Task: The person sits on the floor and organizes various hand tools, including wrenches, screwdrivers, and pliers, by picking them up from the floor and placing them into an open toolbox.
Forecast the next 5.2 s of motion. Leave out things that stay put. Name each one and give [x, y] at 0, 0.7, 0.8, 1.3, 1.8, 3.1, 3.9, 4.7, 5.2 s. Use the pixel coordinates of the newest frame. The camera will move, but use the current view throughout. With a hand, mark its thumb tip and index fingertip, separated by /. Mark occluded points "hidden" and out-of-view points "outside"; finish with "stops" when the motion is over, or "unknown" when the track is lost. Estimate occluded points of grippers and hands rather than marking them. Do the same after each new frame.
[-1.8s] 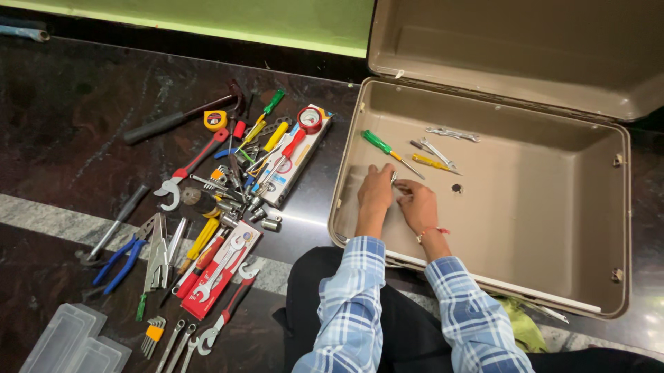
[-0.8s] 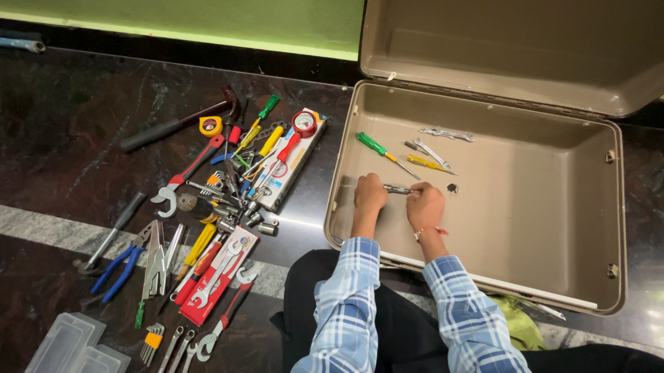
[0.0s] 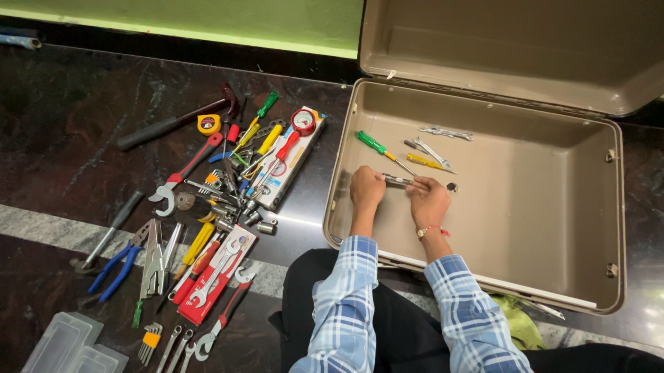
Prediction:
metal socket extension bar: [397, 180] [397, 167] [396, 164] [368, 176] [277, 196] [276, 203] [268, 214] stops
green-handled screwdriver: [385, 152] [385, 152] [385, 152] [385, 152] [385, 152] [385, 152] [386, 150] [390, 172] [394, 167]
left hand: [381, 176]/[379, 177] [383, 165]/[382, 169] [383, 164]/[381, 169] [349, 183]/[345, 185] [257, 206]/[261, 206] [253, 209]/[248, 208] [381, 155]/[386, 139] [364, 167]/[360, 153] [377, 158]/[365, 151]
right hand: [412, 189]/[415, 179] [412, 176]/[416, 162] [412, 174]/[415, 160] [393, 192]/[388, 180] [285, 192]/[291, 210] [275, 205]/[282, 184] [424, 195]/[429, 176] [435, 193]/[433, 184] [435, 186]/[437, 179]

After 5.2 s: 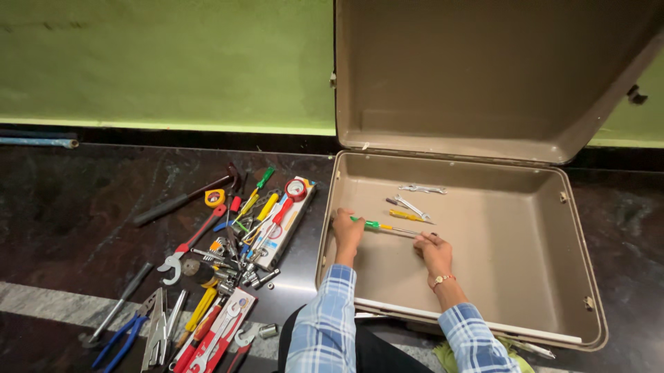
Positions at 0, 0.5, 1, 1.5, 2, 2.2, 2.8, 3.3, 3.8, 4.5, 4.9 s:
green-handled screwdriver: [382, 226] [367, 218] [315, 235] [270, 229] [258, 221] [256, 228] stops
yellow tester screwdriver: [410, 217] [410, 217] [410, 217] [410, 217] [410, 217] [410, 217] [410, 217] [416, 217] [412, 224] [403, 218] [383, 217]
left hand: [363, 219]/[352, 213] [350, 224]/[338, 215] [304, 243]/[299, 238] [255, 240]/[249, 237] [232, 235]/[200, 239] [287, 225]/[276, 216] [405, 234]/[389, 210] [412, 229]/[397, 215] [395, 227]/[391, 224] [377, 217]/[381, 213] [355, 212]/[355, 210]
right hand: [419, 241]/[420, 234] [408, 237]/[410, 221] [345, 256]/[351, 223] [280, 228]/[291, 201] [267, 199]/[274, 176] [336, 201]/[336, 184] [450, 243]/[448, 228] [443, 241]/[443, 226] [442, 239]/[439, 226] [436, 224]/[439, 223] [412, 226]/[413, 220]

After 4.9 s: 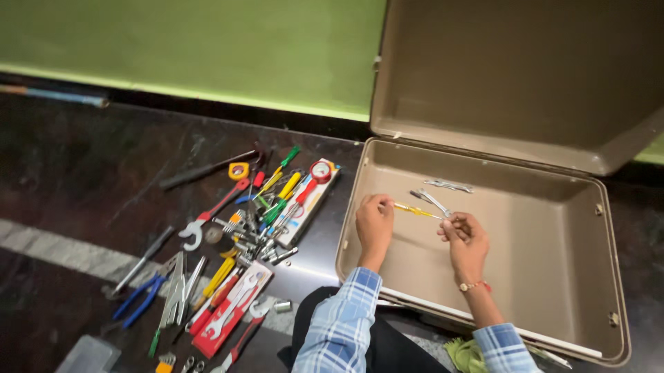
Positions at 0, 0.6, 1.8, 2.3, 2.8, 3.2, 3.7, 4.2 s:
yellow tester screwdriver: [417, 211] [296, 186] [264, 192] stops
small dark metal bit: [416, 195] [416, 195] [416, 195] [415, 199] [412, 205] [398, 208] [370, 195] [281, 192]
left hand: [389, 203]/[390, 201] [293, 202]/[278, 189] [394, 204]/[397, 203] [398, 208]/[392, 205] [394, 219]/[395, 208] [390, 206]/[392, 205] [354, 187]/[355, 188] [261, 196]/[263, 193]
right hand: [446, 224]/[448, 218] [323, 193]/[322, 190] [436, 216]/[438, 205] [418, 215]/[419, 208] [415, 213]/[414, 210] [407, 216]/[406, 210] [379, 192]/[381, 188] [289, 183]/[289, 182]

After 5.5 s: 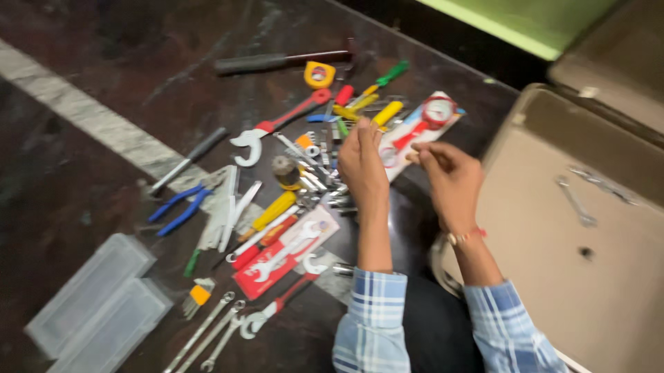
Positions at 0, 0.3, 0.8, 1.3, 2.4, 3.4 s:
small silver open-ended wrench: [576, 201] [576, 201] [577, 210] [566, 234] [544, 242] [545, 238]
left hand: [359, 122]/[374, 117] [543, 159]/[539, 156] [569, 214]/[549, 205] [556, 222]/[542, 209] [547, 235]/[529, 223] [552, 238]/[528, 221]
right hand: [426, 156]/[421, 148] [582, 235]/[576, 226] [592, 266]/[597, 242] [571, 261]/[587, 251] [610, 263]/[596, 260] [601, 260]/[596, 255]

